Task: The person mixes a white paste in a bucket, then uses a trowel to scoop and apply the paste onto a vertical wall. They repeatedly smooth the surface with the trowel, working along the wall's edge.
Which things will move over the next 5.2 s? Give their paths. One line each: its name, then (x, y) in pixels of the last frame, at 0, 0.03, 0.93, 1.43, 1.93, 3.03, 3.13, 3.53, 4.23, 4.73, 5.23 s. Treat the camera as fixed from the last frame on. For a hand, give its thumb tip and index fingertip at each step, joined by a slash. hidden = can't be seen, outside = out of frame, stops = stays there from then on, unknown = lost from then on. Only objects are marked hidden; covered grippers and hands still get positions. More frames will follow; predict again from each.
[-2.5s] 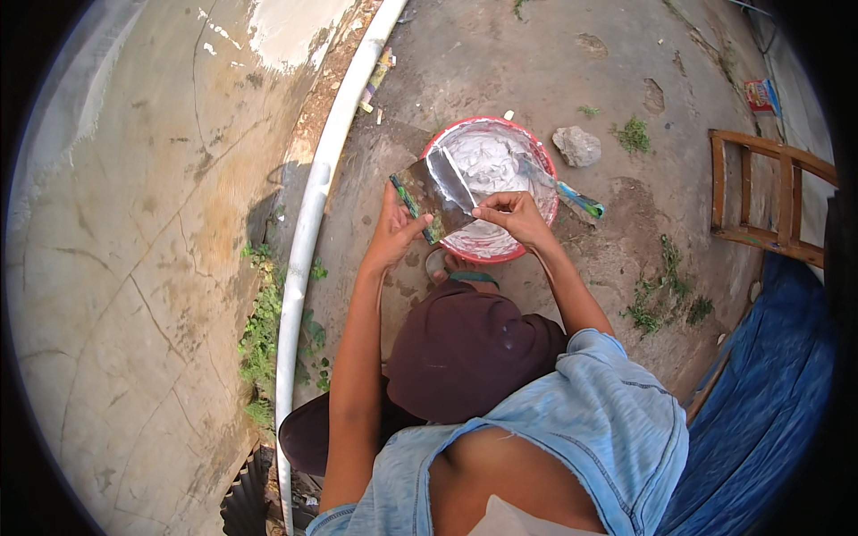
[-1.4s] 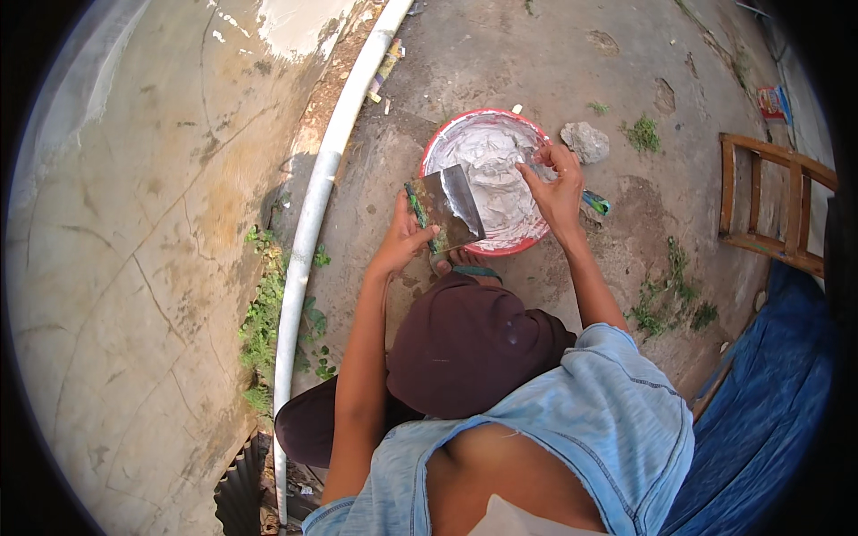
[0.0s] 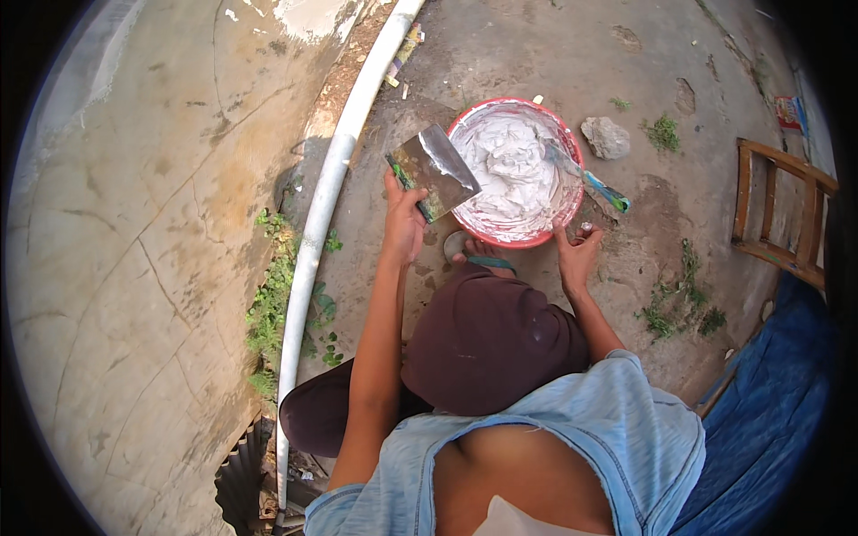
flat metal trowel with green grip: (433, 173) (431, 169) (435, 170) (433, 166) (461, 161) (548, 167) (542, 163) (520, 143) (529, 177) (547, 164) outside
red bucket of white paste: (513, 173) (513, 173) (513, 173) (513, 173) (513, 173) (519, 170) (521, 168) (524, 167) (529, 165) (520, 165) (519, 174)
left hand: (423, 189)/(406, 158) (423, 188)/(401, 157) (428, 187)/(397, 154) (428, 184)/(393, 156) (467, 185)/(440, 167) (457, 194)/(467, 196) (460, 194)/(468, 194) (469, 192)/(475, 191) (479, 190)/(483, 187) (462, 197)/(471, 190) (416, 233)/(413, 220)
right hand: (557, 224)/(584, 227) (556, 224)/(582, 228) (566, 201)/(598, 203) (584, 221)/(599, 219) (481, 195)/(473, 184) (558, 170)/(562, 152) (555, 167)/(557, 145) (541, 150)/(519, 127) (537, 177)/(530, 154) (557, 150)/(545, 130) outside

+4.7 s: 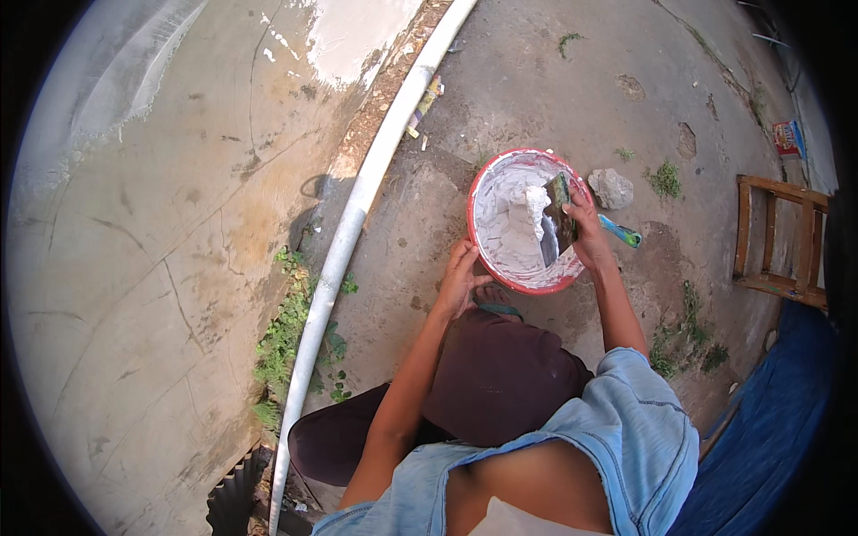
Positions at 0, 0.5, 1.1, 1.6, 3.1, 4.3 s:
flat metal trowel with green grip: (555, 218) (364, 34) (252, 78) outside (215, 37) (209, 78)
left hand: (474, 248)/(482, 242) (429, 281)/(426, 268) (347, 340)/(336, 315) (335, 354)/(319, 331) (344, 342)/(328, 318) (347, 332)/(332, 311)
right hand: (564, 205)/(554, 185) (365, 41)/(362, 27) (263, 110)/(244, 80) (318, 6)/outside (251, 43)/(215, 22) (252, 81)/(213, 61)

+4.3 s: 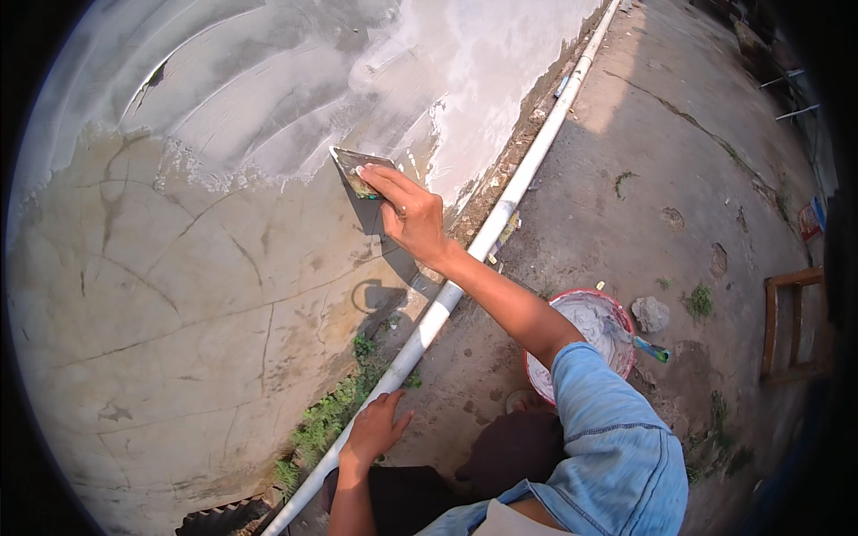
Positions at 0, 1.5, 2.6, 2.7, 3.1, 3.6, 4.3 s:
flat metal trowel with green grip: (362, 173) (402, 156) (351, 192) (349, 229) (399, 138) (473, 153) (390, 170)
right hand: (394, 188)/(371, 161) (406, 192)/(402, 158) (372, 219)/(350, 194) (380, 236)/(352, 221) (390, 171)/(393, 140) (479, 161)/(477, 151) (399, 199)/(392, 173)

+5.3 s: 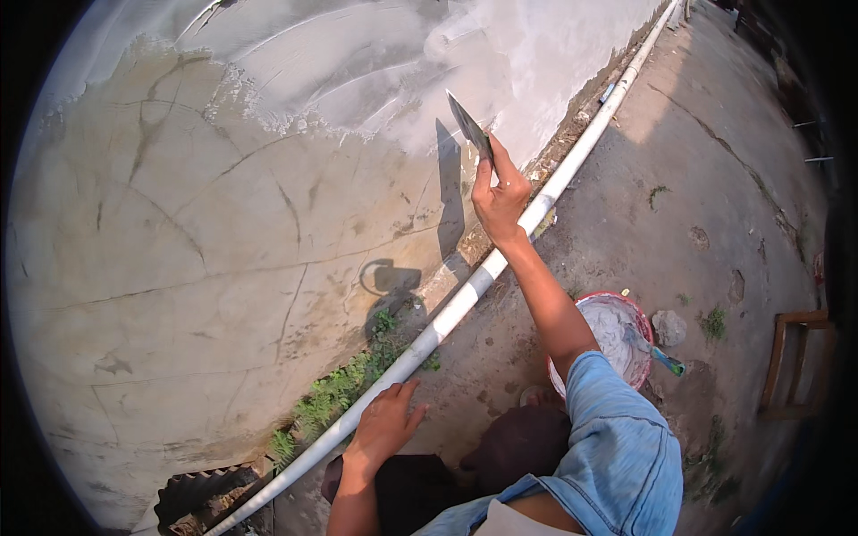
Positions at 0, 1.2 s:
flat metal trowel with green grip: (469, 127) (502, 56)
right hand: (486, 156)/(487, 129) (503, 73)/(511, 50)

